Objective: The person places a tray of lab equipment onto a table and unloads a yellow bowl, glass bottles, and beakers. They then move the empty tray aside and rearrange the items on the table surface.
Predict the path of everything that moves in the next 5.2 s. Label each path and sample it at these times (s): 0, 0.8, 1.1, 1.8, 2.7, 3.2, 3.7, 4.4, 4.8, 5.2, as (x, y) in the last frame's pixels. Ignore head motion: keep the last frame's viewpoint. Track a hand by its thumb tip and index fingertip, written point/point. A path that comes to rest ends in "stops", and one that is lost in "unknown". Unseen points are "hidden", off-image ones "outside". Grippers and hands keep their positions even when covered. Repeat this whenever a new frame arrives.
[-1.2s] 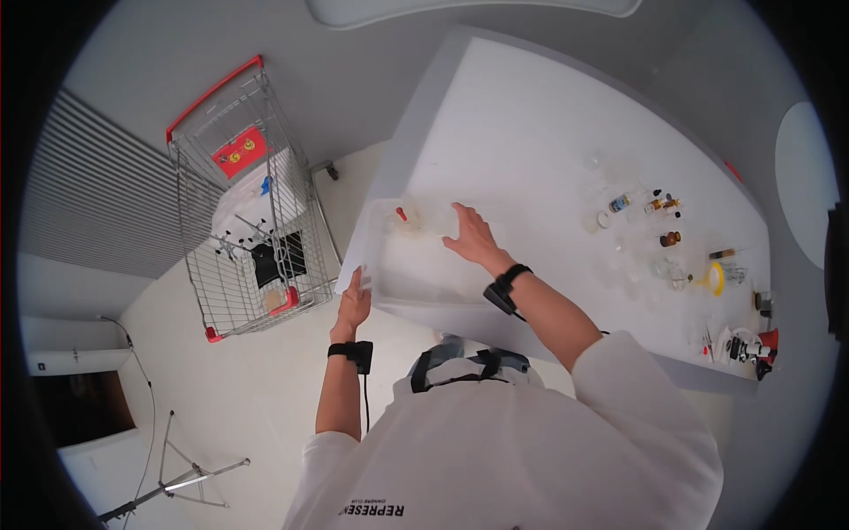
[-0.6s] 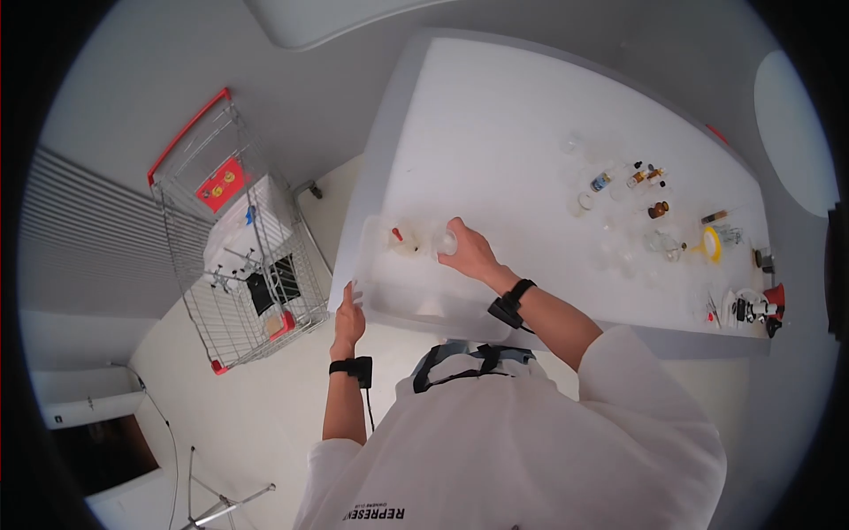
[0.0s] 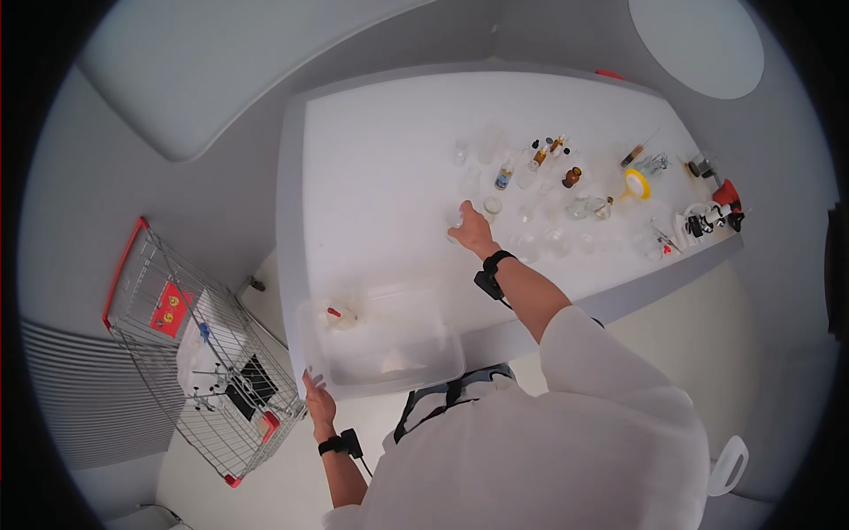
translucent plastic tray: (381, 335) (381, 335) (381, 335) (381, 335) (381, 335) (381, 335) (381, 335) (381, 335) (398, 309) (394, 324)
wash bottle with red nozzle: (342, 318) (342, 318) (342, 318) (350, 296) (310, 255) (427, 171) (437, 179) stops
left hand: (318, 391)/(305, 366) (324, 391)/(309, 369) (325, 376)/(307, 356) (346, 297)/(325, 276) (299, 261)/(290, 252) (421, 166)/(417, 157) (429, 173)/(413, 157) (312, 329)/(293, 312) (337, 367)/(327, 348) (344, 392)/(329, 375)
right hand: (449, 228)/(462, 207) (467, 266)/(472, 249) (483, 305)/(481, 302) (530, 339)/(528, 337) (532, 334)/(530, 333) (531, 335)/(530, 334) (533, 333)/(531, 333) (531, 332)/(529, 334) (528, 333)/(529, 334) (523, 337)/(525, 335)

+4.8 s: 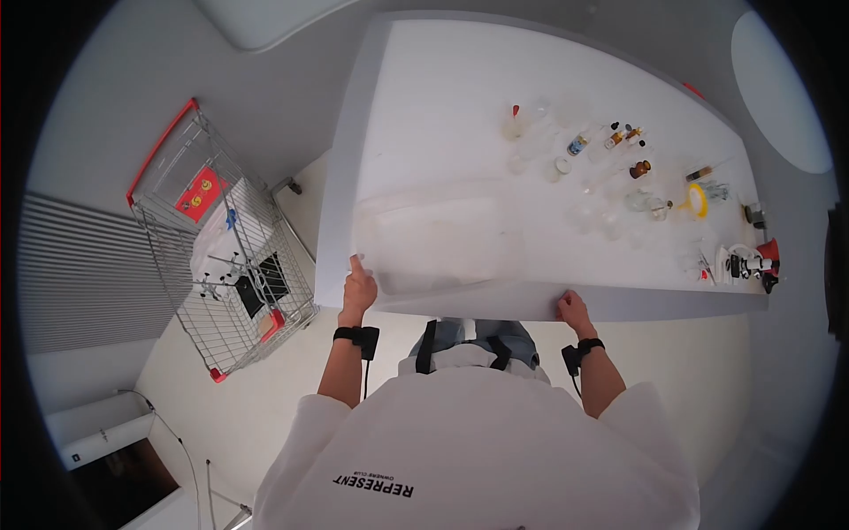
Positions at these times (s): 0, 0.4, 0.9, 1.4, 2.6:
translucent plastic tray: (439, 238) (431, 255) (462, 306) (406, 320) (455, 60)
small clear glass vessel: hidden hidden hidden (474, 340) (571, 384)
left hand: (364, 278)/(359, 256) (363, 305)/(353, 285) (396, 357)/(379, 332) (345, 365)/(329, 344) (416, 73)/(403, 65)
right hand: (560, 301)/(560, 303) (554, 304)/(556, 302) (417, 326)/(414, 288) (469, 360)/(464, 331) (558, 379)/(574, 373)

